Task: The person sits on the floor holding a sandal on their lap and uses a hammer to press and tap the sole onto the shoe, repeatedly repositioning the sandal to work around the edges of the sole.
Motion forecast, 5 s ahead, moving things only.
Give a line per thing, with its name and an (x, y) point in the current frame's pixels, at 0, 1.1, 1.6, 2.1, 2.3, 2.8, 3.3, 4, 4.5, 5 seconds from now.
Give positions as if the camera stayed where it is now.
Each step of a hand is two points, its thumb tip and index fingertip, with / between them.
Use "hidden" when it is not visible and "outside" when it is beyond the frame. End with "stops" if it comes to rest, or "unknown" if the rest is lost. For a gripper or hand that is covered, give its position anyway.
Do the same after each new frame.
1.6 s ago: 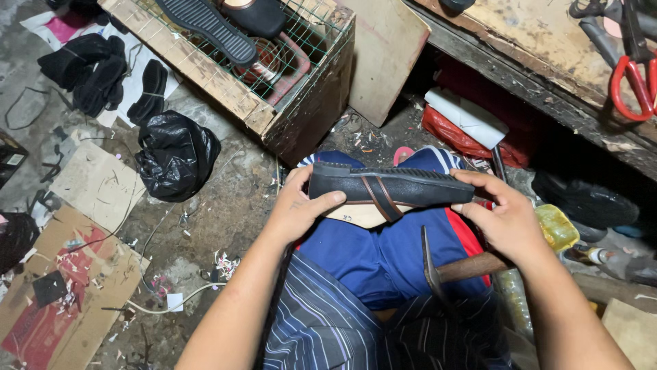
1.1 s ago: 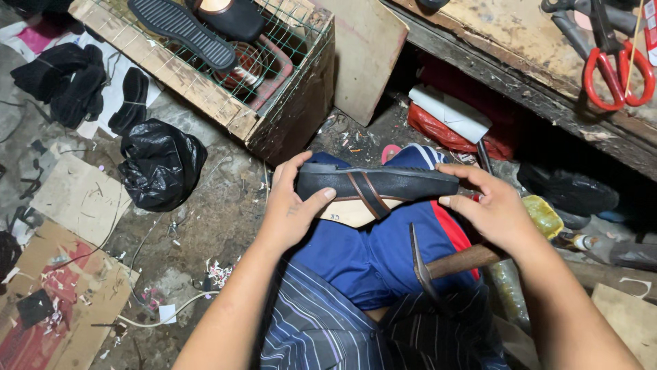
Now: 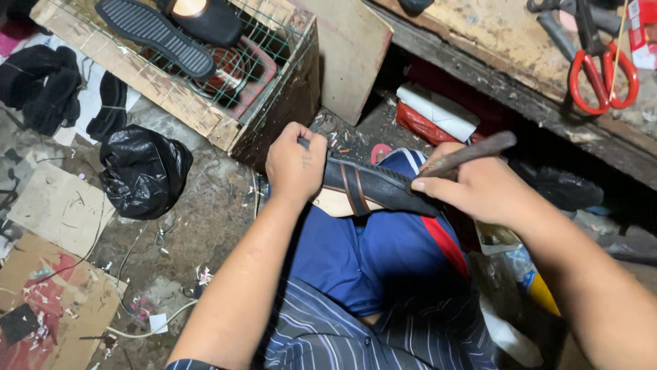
black strapped sandal on a wooden last: (370, 189) (361, 187) (374, 181) (369, 190) (372, 189) (377, 190) (380, 203) (325, 248) (331, 242) (339, 231)
cobbler's hammer with wooden handle: (462, 159) (451, 229) (444, 217) (400, 196) (567, 295) (519, 82) (543, 46) (551, 161) (414, 189) (417, 177)
left hand: (319, 132)/(311, 137) (311, 172)/(284, 151) (316, 173)/(304, 163) (319, 187)/(312, 173) (315, 187)/(313, 174) (342, 201)/(327, 176) (340, 213)/(323, 188) (341, 194)/(353, 181) (344, 183)/(357, 190) (359, 171)/(361, 180)
right hand: (424, 186)/(431, 179) (432, 250)/(430, 241) (445, 260)/(453, 244) (410, 242)/(419, 230) (481, 256)/(463, 226) (513, 128)/(543, 95) (534, 91)/(561, 57) (517, 156)/(534, 123) (375, 209)/(394, 206) (373, 201)/(398, 191)

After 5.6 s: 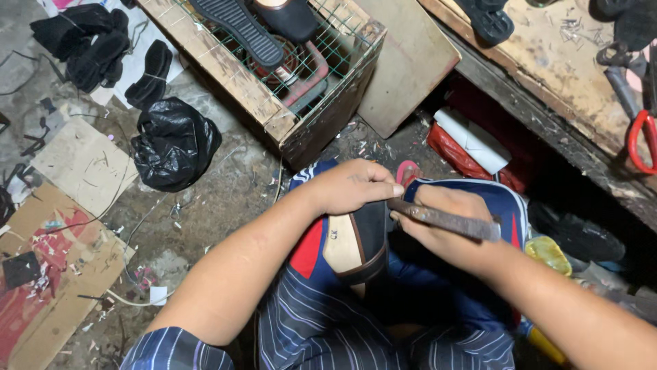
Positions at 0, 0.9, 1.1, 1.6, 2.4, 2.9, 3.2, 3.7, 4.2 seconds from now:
black strapped sandal on a wooden last: (364, 245) (360, 250) (362, 244) (396, 251) (391, 255) (394, 256) (387, 256) (384, 250) (378, 246)
cobbler's hammer with wooden handle: (448, 221) (431, 258) (426, 254) (497, 264) (449, 272) (452, 251) (433, 256) (455, 261) (446, 246)
left hand: (396, 189)/(392, 199) (392, 193)/(386, 199) (392, 191)/(385, 192) (346, 164)/(354, 166) (364, 235)/(362, 191) (365, 218)/(371, 182) (370, 213)/(375, 178) (372, 213)/(378, 178) (363, 232)/(379, 179)
right hand: (396, 218)/(421, 218) (391, 269)/(396, 261) (382, 242)/(399, 238) (485, 276)/(444, 262) (434, 283)/(454, 280) (440, 263)/(435, 244) (419, 258)/(411, 230) (427, 269)/(409, 238) (419, 258)/(397, 229)

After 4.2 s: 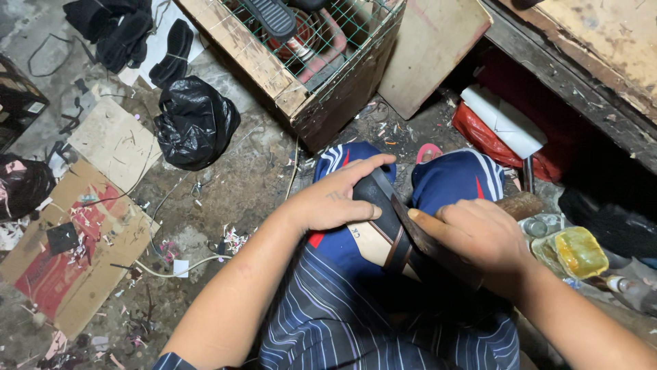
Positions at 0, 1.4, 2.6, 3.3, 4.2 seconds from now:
black strapped sandal on a wooden last: (390, 228) (420, 247) (415, 249) (390, 197) (395, 191)
cobbler's hammer with wooden handle: (462, 231) (499, 255) (506, 224) (526, 212) (474, 179)
left hand: (374, 214)/(394, 159) (410, 217)/(406, 176) (402, 222)/(409, 182) (410, 221)/(401, 150) (410, 214)/(401, 141)
right hand: (432, 243)/(410, 211) (470, 253)/(472, 240) (465, 235)/(483, 244) (496, 221)/(496, 207) (440, 157)/(440, 157)

